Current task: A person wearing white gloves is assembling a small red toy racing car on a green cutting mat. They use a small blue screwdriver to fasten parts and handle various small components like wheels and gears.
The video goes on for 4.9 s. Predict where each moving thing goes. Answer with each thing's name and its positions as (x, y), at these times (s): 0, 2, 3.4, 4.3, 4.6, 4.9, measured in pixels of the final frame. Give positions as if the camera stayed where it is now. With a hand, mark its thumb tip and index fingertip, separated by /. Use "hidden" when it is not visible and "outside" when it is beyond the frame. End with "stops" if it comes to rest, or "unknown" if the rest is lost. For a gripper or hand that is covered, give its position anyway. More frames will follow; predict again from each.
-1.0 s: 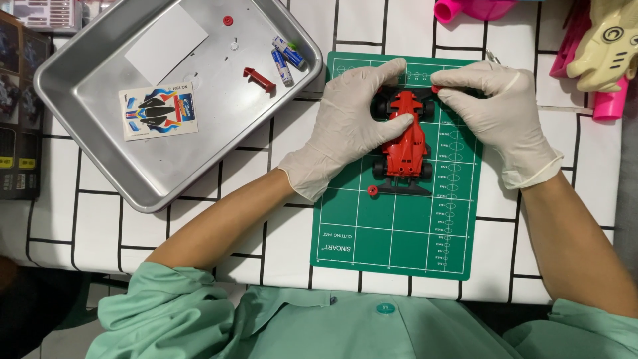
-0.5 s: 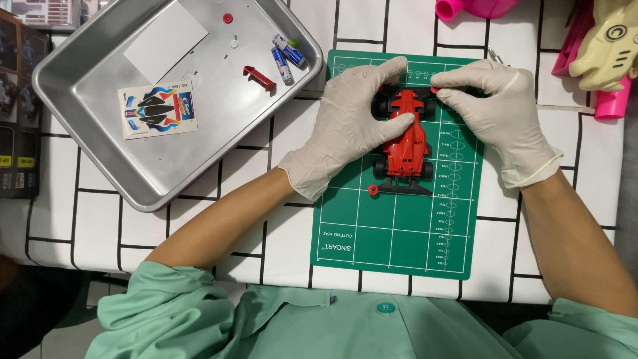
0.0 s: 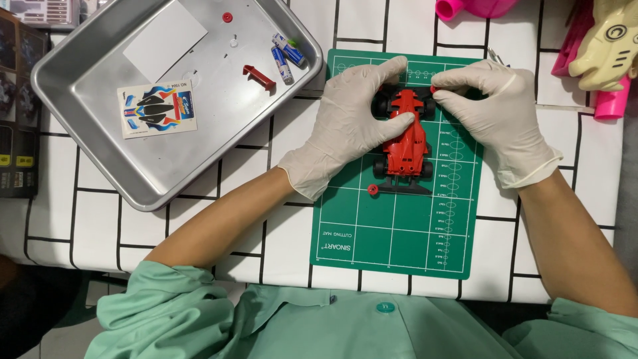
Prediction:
small red guide roller: (227, 17) hidden (364, 91) (423, 134) (438, 179) (430, 192)
left hand: (411, 117)/(406, 64) (222, 53)/(234, 40) (354, 91)/(378, 61) (413, 144)/(438, 82) (418, 147)/(435, 92) (408, 151)/(423, 114)
right hand: (436, 90)/(436, 80) (520, 66)/(514, 50) (461, 105)/(476, 77) (418, 133)/(429, 118) (441, 182)/(439, 173) (438, 197)/(441, 195)

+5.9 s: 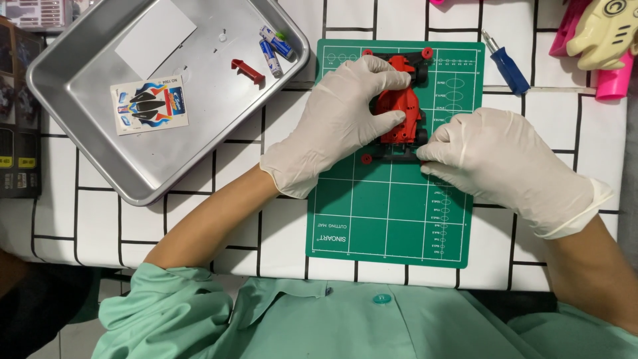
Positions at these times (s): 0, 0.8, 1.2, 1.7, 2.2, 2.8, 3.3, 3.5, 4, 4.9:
blue screwdriver: (507, 67) (507, 67) (500, 63) (510, 65) (520, 62) (521, 69) (477, 123) (460, 128) (448, 124) hidden
tiny dark screw: (215, 51) (215, 51) hidden hidden hidden hidden (391, 107) (396, 111) (395, 114) (415, 119)
left hand: (400, 117)/(408, 80) (401, 113)/(406, 77) (312, 38)/(318, 21) (199, 51)/(212, 44) (201, 44)/(209, 34) (318, 49)/(336, 47) (389, 117)/(407, 71) (394, 118)/(415, 71) (394, 122)/(419, 72) (407, 119)/(441, 73)
right hand: (425, 165)/(428, 154) (490, 82)/(495, 74) (504, 68)/(518, 74) (506, 62)/(518, 72) (516, 63)/(522, 69) (501, 68)/(488, 48) (455, 108)/(444, 92) (446, 113)/(432, 100) (443, 113)/(429, 103) (468, 126)/(519, 68)

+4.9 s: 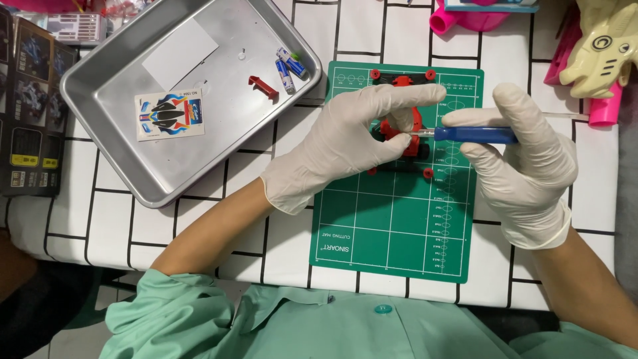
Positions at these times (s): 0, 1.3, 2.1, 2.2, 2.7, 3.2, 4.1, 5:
blue screwdriver: (462, 134) (465, 153) (451, 165) stops
tiny dark screw: (412, 134) (432, 168) (429, 169) stops
left hand: (406, 135)/(436, 95) (421, 194)/(438, 144) (423, 182)/(430, 134) (422, 181)/(430, 133) (421, 177)/(429, 134) stops
right hand: (461, 143)/(503, 92) (464, 150)/(475, 122) (450, 163)/(451, 150) (448, 163)/(449, 149) (449, 164)/(452, 147) (464, 152)/(454, 140) (455, 152)/(456, 136) (455, 157)/(455, 142)

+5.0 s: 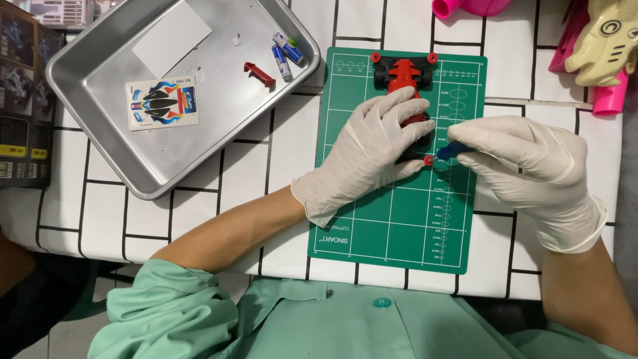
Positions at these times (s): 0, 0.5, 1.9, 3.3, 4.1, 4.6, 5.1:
blue screwdriver: (452, 151) (451, 150) (456, 149) (529, 106) (511, 111) (455, 141) (445, 146)
left hand: (421, 165)/(431, 121) (421, 165)/(430, 123) (420, 166)/(429, 124) (230, 41)/(238, 46) (280, 32)/(294, 25) (378, 151)/(386, 115) (384, 157)/(389, 119)
right hand: (457, 147)/(458, 131) (459, 152)/(457, 128) (453, 156)/(461, 121) (531, 108)/(557, 77) (512, 110)/(532, 85) (462, 141)/(474, 119) (450, 149)/(462, 129)

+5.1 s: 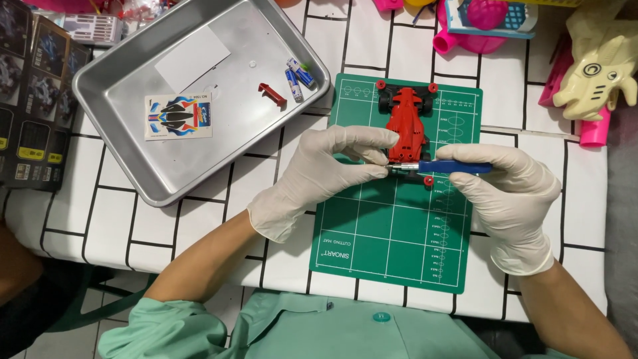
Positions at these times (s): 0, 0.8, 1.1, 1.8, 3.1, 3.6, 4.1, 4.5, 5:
blue screwdriver: (443, 167) (442, 169) (441, 170) (429, 169) (393, 169) (390, 170) (384, 171) stops
tiny dark screw: (389, 167) (388, 167) (387, 167) (385, 172) (368, 175) (367, 174) hidden hidden hidden
left hand: (386, 175)/(392, 140) (387, 173)/(392, 138) (387, 175)/(393, 139) (387, 172)/(396, 144) (360, 166)/(369, 171) (362, 170)/(370, 170) (369, 181)/(378, 176) stops
right hand: (447, 170)/(459, 152) (448, 175)/(458, 154) (447, 173)/(455, 155) (435, 176)/(461, 143) (403, 167)/(409, 146) (398, 168)/(402, 148) (394, 170)/(393, 152) (401, 167)/(392, 150) (390, 173)/(389, 157)

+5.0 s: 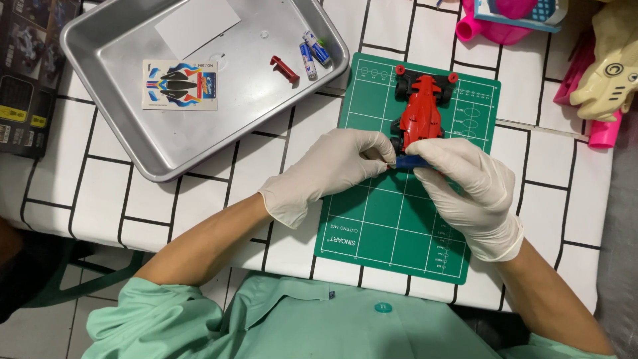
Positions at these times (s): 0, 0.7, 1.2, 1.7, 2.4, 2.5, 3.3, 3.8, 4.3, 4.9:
blue screwdriver: (408, 162) (407, 165) (405, 164) (405, 166) (407, 166) (407, 167) (430, 156) (482, 143) (522, 123) (515, 127)
left hand: (384, 168)/(393, 165) (384, 169)/(392, 165) (384, 169)/(392, 165) (384, 169)/(393, 166) (384, 168)/(392, 164) (384, 168)/(392, 165) (386, 167)/(395, 165) (376, 152)/(386, 150) (215, 57)/(222, 49) (212, 53)/(223, 53)
right hand: (416, 161)/(419, 144) (408, 166)/(413, 145) (411, 168)/(413, 148) (413, 169)/(412, 151) (403, 173)/(406, 150) (410, 172)/(411, 152) (428, 156)/(449, 125) (486, 139)/(517, 104) (532, 117)/(563, 88) (521, 120)/(552, 95)

